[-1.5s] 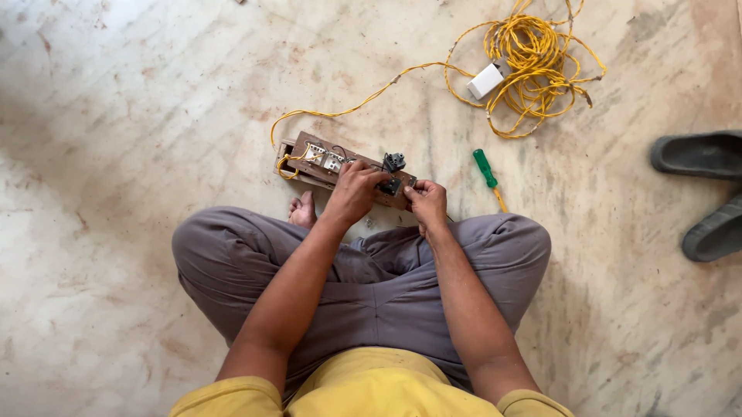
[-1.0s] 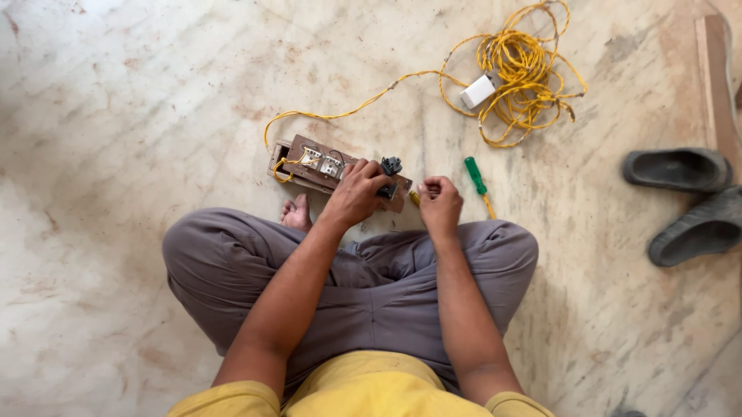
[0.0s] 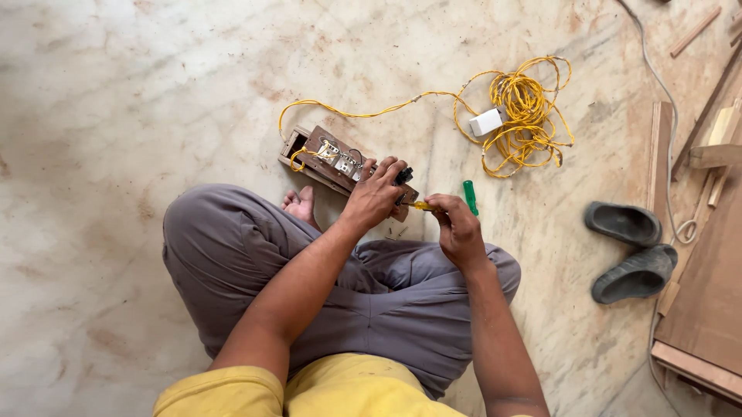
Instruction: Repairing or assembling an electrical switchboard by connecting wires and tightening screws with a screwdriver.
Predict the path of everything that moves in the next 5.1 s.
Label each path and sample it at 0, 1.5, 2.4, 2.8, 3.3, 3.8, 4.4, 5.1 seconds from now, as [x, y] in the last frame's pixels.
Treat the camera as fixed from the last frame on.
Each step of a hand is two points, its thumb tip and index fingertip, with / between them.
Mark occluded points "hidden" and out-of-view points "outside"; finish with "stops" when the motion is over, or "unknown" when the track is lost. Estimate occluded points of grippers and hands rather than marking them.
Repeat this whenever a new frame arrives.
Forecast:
right hand: [437, 207]/[434, 199] [414, 207]/[434, 201] [418, 203]/[434, 200] [433, 215]/[418, 205] [439, 216]/[426, 204] [441, 214]/[424, 204] [437, 217]/[422, 209] [429, 215]/[420, 205]

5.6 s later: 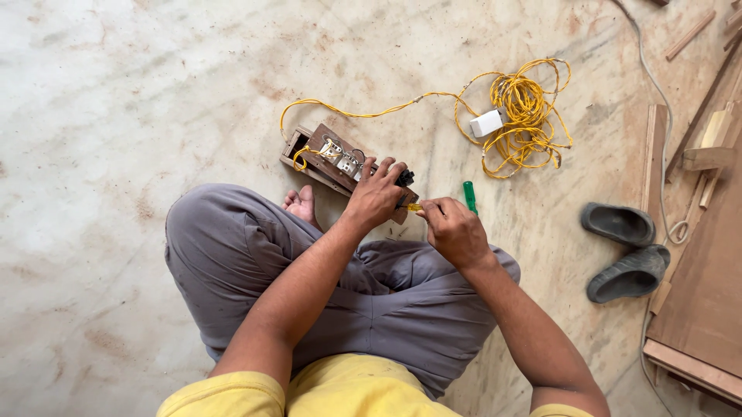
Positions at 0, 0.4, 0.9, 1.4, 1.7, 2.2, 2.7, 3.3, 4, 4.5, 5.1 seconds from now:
brown switchboard panel: [357, 173] [357, 172] [374, 185] [383, 187] [382, 185] [387, 186] [381, 188] [375, 183] [363, 180] stops
yellow-handled screwdriver: [417, 207] [416, 214] [442, 214] [459, 218] [464, 229] [474, 247] hidden hidden [404, 284] [423, 247] [429, 219]
small black switch: [406, 177] [406, 177] [418, 181] [428, 184] [429, 184] [431, 185] [424, 188] [426, 192] [415, 191] stops
left hand: [396, 200]/[399, 197] [398, 200]/[399, 196] [394, 202]/[408, 196] [397, 196]/[413, 192] [405, 211]/[417, 200] [414, 203]/[415, 200] [401, 198]/[407, 193] [414, 189]/[423, 179] [405, 197]/[412, 180] [406, 204]/[414, 185] [405, 195]/[414, 181]
right hand: [423, 211]/[424, 203] [414, 215]/[435, 225] [453, 210]/[461, 212] [463, 217]/[473, 206] [411, 227]/[439, 180] [408, 224]/[437, 183] [428, 212]/[445, 190] [450, 206]/[452, 200] [404, 265]/[401, 252] [414, 243]/[411, 229] [425, 220]/[432, 207]

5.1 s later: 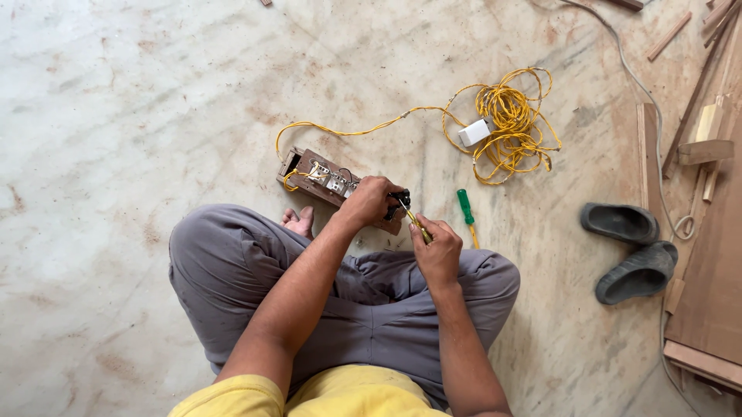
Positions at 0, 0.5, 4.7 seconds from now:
brown switchboard panel: [350, 191] [351, 191] [370, 185]
yellow-handled screwdriver: [417, 225] [419, 224] [444, 220]
small black switch: [401, 198] [402, 198] [422, 196]
left hand: [395, 203]/[403, 190] [395, 204]/[403, 190] [411, 207]/[412, 202]
right hand: [413, 226]/[419, 213] [413, 222]/[420, 214] [447, 223]/[451, 219]

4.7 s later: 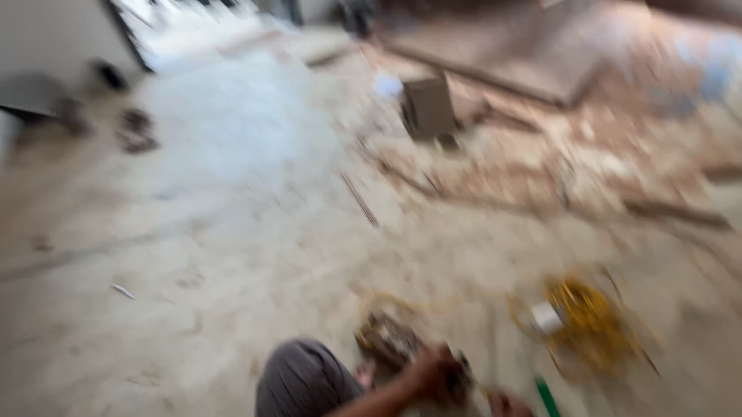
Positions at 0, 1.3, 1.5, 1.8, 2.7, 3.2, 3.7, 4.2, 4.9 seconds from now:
brown switchboard panel: [412, 353] [396, 356] [396, 357] [395, 359] [387, 362] [388, 363] stops
yellow-handled screwdriver: [487, 393] [466, 385] [474, 387] [474, 389] [468, 363] [469, 365] [429, 374] stops
small black switch: [460, 364] [438, 364] [439, 366] [438, 367] [436, 373] [465, 387] [471, 409] stops
left hand: [453, 378]/[453, 373] [433, 365]/[430, 361] [434, 368]/[429, 363] [428, 371]/[434, 371] [422, 364]/[421, 364] [424, 370]/[422, 360] [415, 364]/[419, 364] [407, 372]/[414, 373] [410, 368]/[409, 372]
right hand: [491, 396]/[495, 393] [475, 386]/[480, 380] [473, 388]/[484, 378] [470, 391]/[475, 380] [455, 361]/[455, 373] [456, 382]/[472, 383] [418, 397]/[431, 378] stops

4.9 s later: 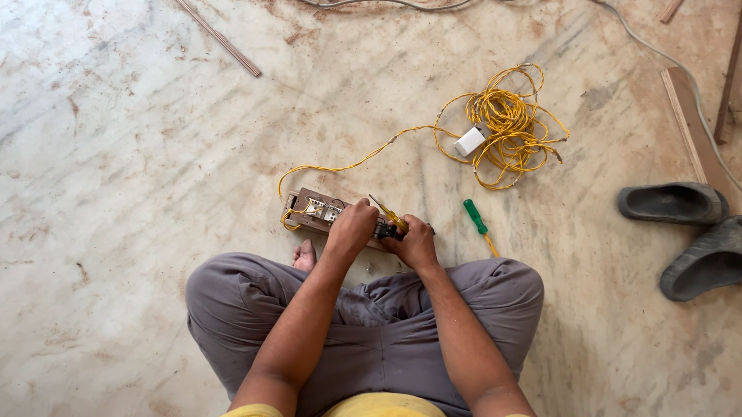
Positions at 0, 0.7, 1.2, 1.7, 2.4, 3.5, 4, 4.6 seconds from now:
yellow-handled screwdriver: [392, 215] [393, 216] [395, 216] [416, 233] [397, 237] [396, 235] [391, 231] [381, 230]
right hand: [384, 240]/[394, 226] [385, 241]/[396, 225] [382, 238]/[396, 225] [416, 242]/[422, 223] [395, 235]/[402, 229] [389, 229]/[397, 228] [380, 231]/[395, 227] [385, 238]/[371, 223]

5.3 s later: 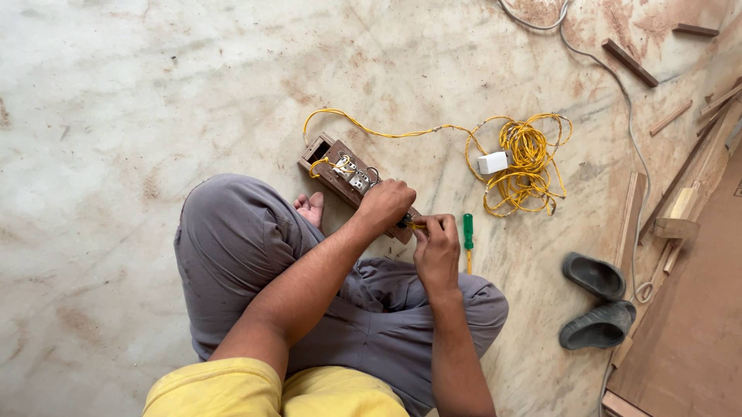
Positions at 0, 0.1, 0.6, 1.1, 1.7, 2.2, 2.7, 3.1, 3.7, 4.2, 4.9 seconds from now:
yellow-handled screwdriver: [416, 225] [418, 227] [420, 228] [438, 238] [430, 244] hidden hidden hidden hidden hidden hidden
left hand: [404, 203]/[402, 203] [405, 203]/[402, 203] [404, 204]/[403, 205] [401, 203]/[400, 203] [399, 203]/[397, 205] [391, 206]/[388, 208] [392, 208]/[387, 211] [388, 205]/[386, 207] stops
right hand: [420, 229]/[422, 220] [413, 231]/[415, 214] [423, 233]/[422, 211] [443, 247]/[460, 228] [423, 237]/[426, 228] [389, 236]/[407, 219] stops

